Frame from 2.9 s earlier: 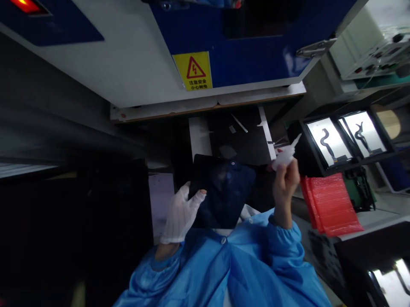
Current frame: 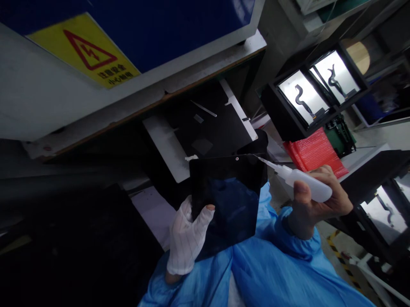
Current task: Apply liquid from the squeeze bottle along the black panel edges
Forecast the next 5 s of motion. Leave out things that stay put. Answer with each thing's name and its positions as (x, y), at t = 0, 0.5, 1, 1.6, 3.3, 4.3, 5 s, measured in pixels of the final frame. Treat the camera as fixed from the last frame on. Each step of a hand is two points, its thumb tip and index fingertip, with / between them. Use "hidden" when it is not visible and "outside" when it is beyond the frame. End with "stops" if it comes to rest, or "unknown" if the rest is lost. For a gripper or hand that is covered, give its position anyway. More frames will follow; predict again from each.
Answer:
black glossy panel: (225, 203) (230, 205) (229, 205) (217, 199) (211, 151) (217, 143) (224, 138)
white squeeze bottle: (304, 183) (286, 187) (280, 185) (261, 158) (221, 101) stops
left hand: (215, 197)/(208, 196) (217, 199)/(213, 204) (216, 199)/(214, 206) (197, 195)/(200, 197) (214, 135)/(214, 129) (218, 167)/(215, 129) (227, 158)/(221, 122)
right hand: (293, 177)/(294, 180) (278, 186)/(276, 181) (273, 182)/(273, 178) (261, 156)/(259, 155) (255, 133)/(256, 138) (241, 132)/(244, 139) (252, 124)/(254, 131)

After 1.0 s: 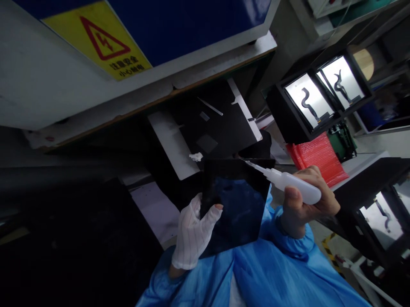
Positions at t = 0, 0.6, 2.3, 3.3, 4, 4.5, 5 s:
black glossy panel: (235, 205) (222, 198) (215, 149) (221, 141) (229, 137) stops
white squeeze bottle: (293, 186) (273, 159) (228, 99) stops
left hand: (223, 197)/(218, 204) (203, 193)/(203, 195) (219, 133)/(218, 128) (221, 165)/(220, 128) (231, 158)/(226, 121) stops
right hand: (283, 183)/(281, 179) (271, 156)/(267, 156) (261, 133)/(261, 138) (246, 131)/(249, 139) (258, 125)/(259, 131) (253, 125)/(255, 130) (254, 125)/(253, 130)

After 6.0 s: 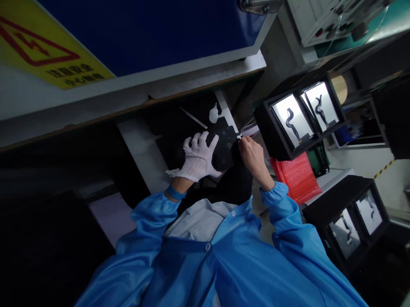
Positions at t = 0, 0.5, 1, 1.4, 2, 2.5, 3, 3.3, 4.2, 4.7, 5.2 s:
black glossy panel: (209, 151) (209, 151) (209, 151) (209, 151) (208, 150) (209, 151) (209, 151) (209, 151) (211, 150) (218, 150) (212, 204)
left hand: (217, 173)/(214, 136) (217, 172)/(214, 136) (216, 172)/(214, 136) (215, 173)/(213, 136) (215, 172)/(214, 136) (216, 172)/(214, 136) (215, 172)/(213, 136) (215, 173)/(214, 135) (220, 170)/(216, 134) (216, 169)/(212, 127) (193, 204)/(191, 193)
right hand: (241, 142)/(237, 144) (241, 142)/(236, 146) (241, 142)/(237, 145) (240, 141)/(237, 145) (241, 142)/(237, 147) (239, 141)/(239, 148) (238, 141)/(240, 147) (240, 133)/(243, 142) (222, 136)/(224, 138) (237, 142)/(239, 146) (229, 203)/(229, 194)

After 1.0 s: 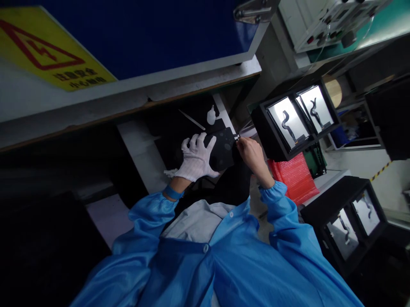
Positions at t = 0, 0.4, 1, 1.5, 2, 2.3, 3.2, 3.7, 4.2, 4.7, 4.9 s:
black glossy panel: (207, 152) (207, 152) (207, 151) (207, 152) (207, 152) (208, 152) (209, 151) (215, 150) (208, 201) (207, 229) (209, 234)
left hand: (214, 173)/(213, 137) (213, 173)/(211, 137) (214, 173)/(212, 137) (214, 173)/(212, 138) (213, 173)/(212, 137) (213, 174)/(212, 137) (218, 171)/(214, 135) (214, 169)/(210, 129) (190, 201)/(188, 192) (197, 223)/(197, 211) (202, 232)/(207, 229)
right hand: (239, 143)/(235, 147) (238, 143)/(235, 146) (238, 143)/(235, 148) (237, 142)/(236, 149) (235, 142)/(238, 148) (238, 134)/(241, 143) (219, 137)/(222, 139) (235, 143)/(237, 147) (225, 199)/(225, 192) (212, 224)/(217, 219) (210, 231)/(219, 228)

